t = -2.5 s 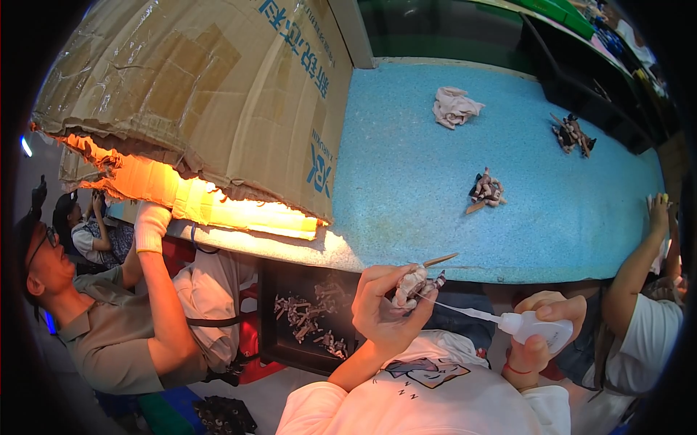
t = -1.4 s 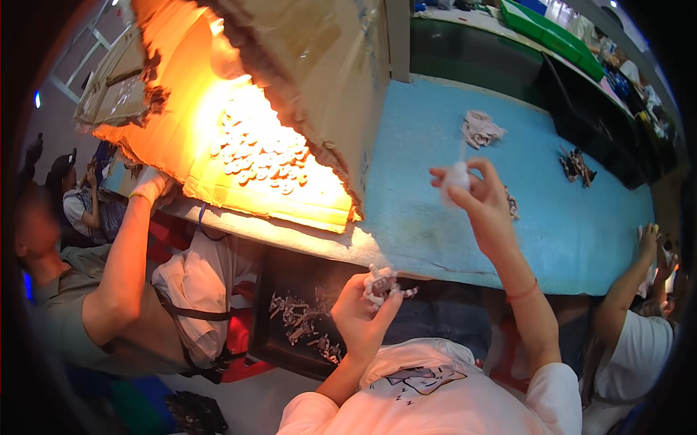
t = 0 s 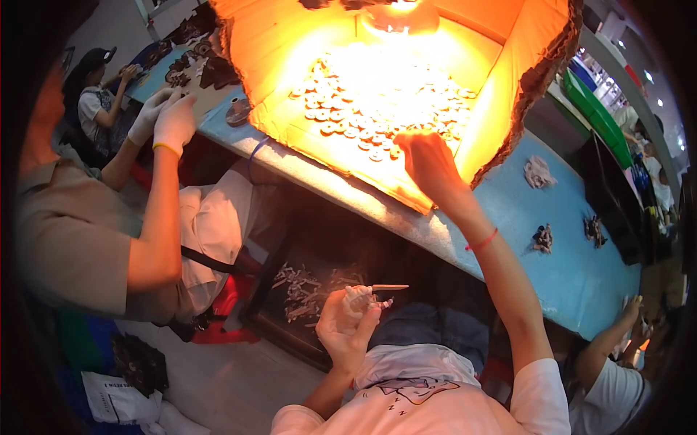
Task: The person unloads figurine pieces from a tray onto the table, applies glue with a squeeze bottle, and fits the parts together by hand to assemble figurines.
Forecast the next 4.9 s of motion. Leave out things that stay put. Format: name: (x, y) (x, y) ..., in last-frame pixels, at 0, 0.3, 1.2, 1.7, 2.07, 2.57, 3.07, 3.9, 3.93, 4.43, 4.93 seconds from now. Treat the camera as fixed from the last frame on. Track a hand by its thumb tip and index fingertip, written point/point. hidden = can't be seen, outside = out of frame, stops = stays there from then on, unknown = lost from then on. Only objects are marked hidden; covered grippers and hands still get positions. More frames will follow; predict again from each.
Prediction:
brown and cream figurine with sword: (360, 299) (351, 307) (378, 295) (429, 279) (471, 268) (480, 268) (482, 275) (489, 273) (489, 273) (492, 266) (496, 268)
small round gray figurine piece: hidden hidden (402, 173) (489, 269) (513, 272) (518, 284) (505, 284) (501, 281) stops
left hand: (375, 311)/(354, 291) (367, 320)/(346, 301) (393, 306)/(372, 286) (436, 295)/(425, 268) (474, 284)/(468, 255) (480, 281)/(477, 259) (474, 281)/(481, 265) (476, 279)/(482, 267) (476, 279)/(482, 267) (481, 290)/(483, 257) (493, 287)/(494, 254)
right hand: (405, 149)/(403, 151) (397, 122)/(401, 122) (410, 172)/(405, 172) (495, 265)/(487, 258) (518, 271)/(511, 260) (523, 283)/(516, 270) (513, 285)/(508, 271) (508, 282)/(518, 270) (509, 282)/(519, 270) stops

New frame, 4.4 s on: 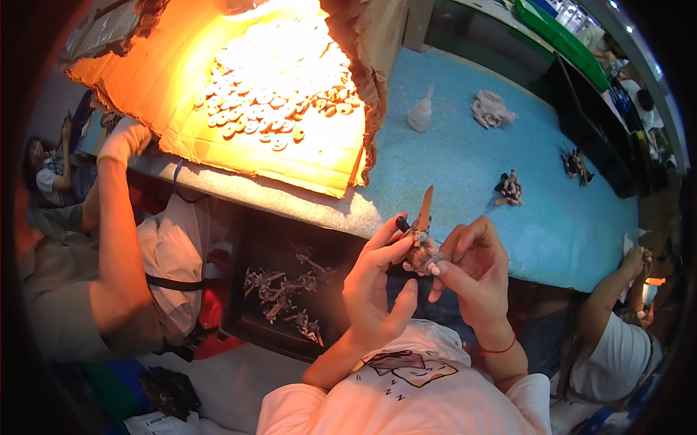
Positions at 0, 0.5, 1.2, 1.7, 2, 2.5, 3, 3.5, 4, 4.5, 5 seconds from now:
brown and cream figurine with sword: (420, 250) (425, 252) (439, 262) (457, 280) (459, 283) (463, 276) (482, 280) (469, 269) (486, 275) stops
small round gray figurine piece: (431, 264) (437, 265) (444, 277) hidden hidden hidden hidden hidden hidden hidden hidden
left hand: (415, 279)/(404, 242) (426, 276)/(414, 239) (435, 285)/(435, 249) (443, 302)/(459, 266) (447, 307)/(461, 270) (453, 303)/(468, 261) (466, 307)/(491, 250) (453, 297)/(473, 239) (466, 303)/(480, 239) (467, 301)/(483, 241) (493, 298)/(459, 226)
right hand: (437, 268)/(460, 249) (445, 269)/(467, 253) (469, 277)/(487, 230) (474, 294)/(464, 258) (471, 297)/(465, 256) (475, 293)/(471, 244) (491, 297)/(491, 235) (508, 296)/(522, 218) (498, 311)/(512, 224) (487, 299)/(494, 245) (503, 302)/(510, 229)

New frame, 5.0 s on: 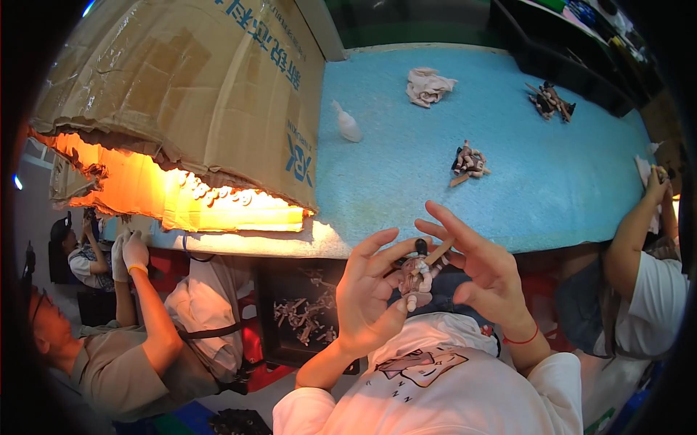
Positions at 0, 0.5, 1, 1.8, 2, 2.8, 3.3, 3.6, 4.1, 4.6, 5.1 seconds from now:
brown and cream figurine with sword: (415, 276) (432, 283) (429, 293) (428, 308) (431, 313) (450, 333) (461, 339) (460, 330) (451, 318) (460, 329) (454, 300)
left hand: (415, 302)/(386, 230) (397, 303)/(426, 250) (392, 291)/(439, 272) (374, 295)/(435, 286) (378, 303)/(438, 298) (411, 317)/(473, 320) (425, 327)/(454, 312) (426, 316)/(441, 299) (403, 309)/(457, 301) (429, 317)/(441, 307) (427, 288)/(462, 287)
right hand: (441, 300)/(437, 219) (436, 298)/(438, 260) (437, 309)/(442, 275) (434, 331)/(439, 291) (437, 335)/(441, 291) (474, 371)/(425, 292) (472, 378)/(432, 320) (473, 368)/(434, 311) (462, 339)/(423, 302) (467, 360)/(432, 313) (477, 298)/(433, 289)

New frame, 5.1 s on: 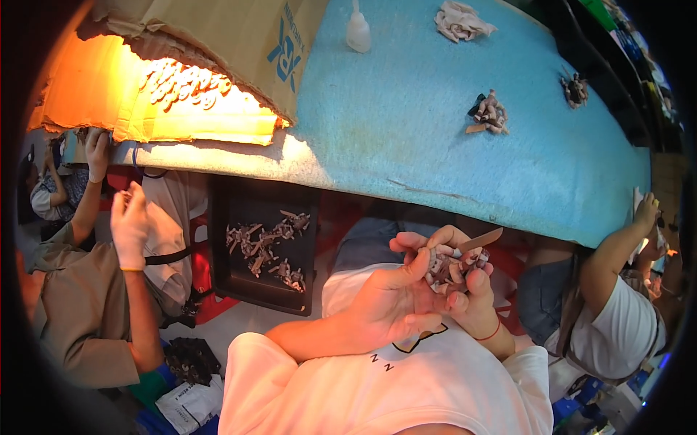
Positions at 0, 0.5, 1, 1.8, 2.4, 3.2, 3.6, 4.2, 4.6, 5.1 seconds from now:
brown and cream figurine with sword: (451, 269) (456, 269) (458, 282) (444, 263) (467, 278) (469, 277) (475, 281) (486, 288) (485, 291) (476, 277)
left hand: (421, 246)/(458, 254) (423, 245)/(463, 255) (420, 260)/(453, 259) (416, 243)/(440, 241) (451, 262)/(458, 255) (444, 252)/(459, 251) (443, 258)/(462, 263) (455, 262)/(483, 272) (454, 266)/(483, 273) (457, 254)/(481, 264)
right hand: (487, 278)/(426, 249) (482, 287)/(428, 248) (461, 322)/(437, 258) (461, 294)/(430, 244) (479, 308)/(455, 262) (483, 306)/(457, 265) (492, 315)/(464, 264) (494, 315)/(470, 263) (488, 320)/(472, 267) (475, 296)/(467, 259)

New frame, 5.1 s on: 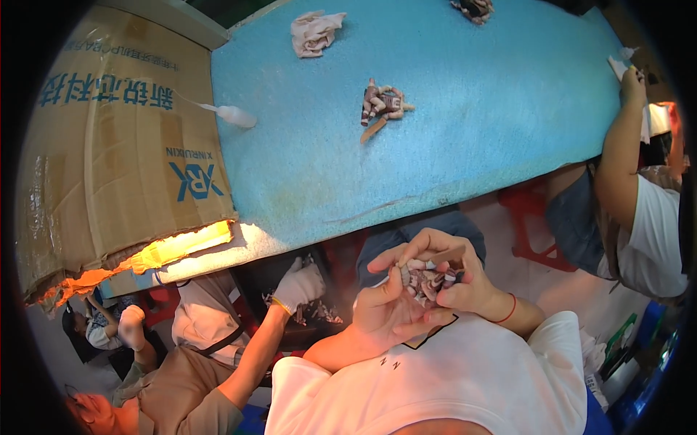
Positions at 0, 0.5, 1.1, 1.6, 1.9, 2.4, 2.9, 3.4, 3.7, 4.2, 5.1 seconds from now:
brown and cream figurine with sword: (427, 279) (417, 271) (439, 313) (441, 333) (427, 310) (421, 298) (431, 290) (397, 261) (402, 267) (413, 276) (371, 288)
left hand: (393, 267)/(438, 258) (376, 263)/(431, 253) (382, 300)/(429, 274) (402, 335)/(458, 301) (430, 341)/(437, 273) (423, 317)/(420, 270) (437, 315)/(425, 272) (345, 252)/(400, 247) (357, 247)/(407, 247) (362, 252)/(419, 267) (328, 270)/(374, 276)
right hand: (428, 301)/(406, 268) (416, 285)/(402, 265) (433, 351)/(406, 291) (470, 369)/(428, 243) (448, 341)/(439, 224) (435, 326)/(426, 204) (449, 308)/(423, 200) (437, 296)/(436, 190) (435, 301)/(424, 219) (429, 311)/(420, 247) (401, 304)/(391, 227)

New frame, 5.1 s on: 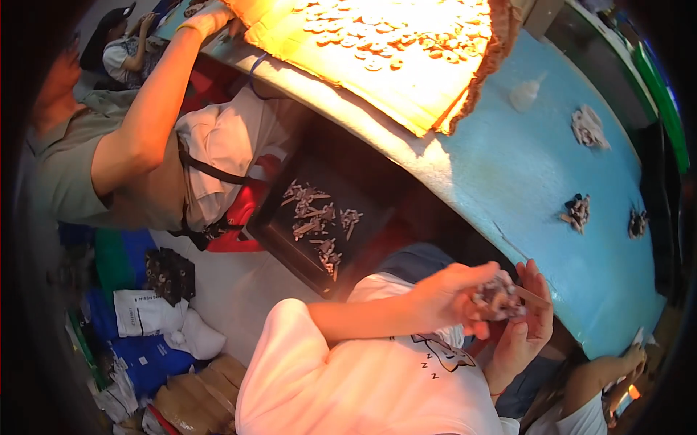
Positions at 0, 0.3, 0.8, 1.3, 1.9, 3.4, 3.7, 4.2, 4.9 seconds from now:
brown and cream figurine with sword: (497, 298) (343, 213) (342, 206) hidden hidden hidden hidden hidden hidden
white glue squeeze bottle: (525, 95) (525, 95) (525, 95) (525, 95) (525, 95) (578, 161) (613, 279) (616, 335) (622, 343)
brown and cream figurine with sword: (577, 211) (577, 211) (577, 211) (577, 211) (574, 210) (503, 214) (515, 229) (522, 239) (520, 248)
left hand: (485, 257)/(501, 292) (337, 197)/(347, 205) (343, 191)/(333, 194) (354, 214)/(357, 214) (527, 218)/(538, 204) (491, 239)/(491, 197) (508, 258)/(501, 213) (514, 259)/(515, 227) (510, 263)/(512, 239)
right hand: (524, 329)/(538, 277) (478, 300)/(496, 266) (559, 285)/(566, 273) (583, 240)/(600, 227) (564, 222)/(585, 195) (561, 170)/(562, 155) (597, 289)/(605, 265) (596, 353)/(602, 318) (620, 360)/(609, 331)

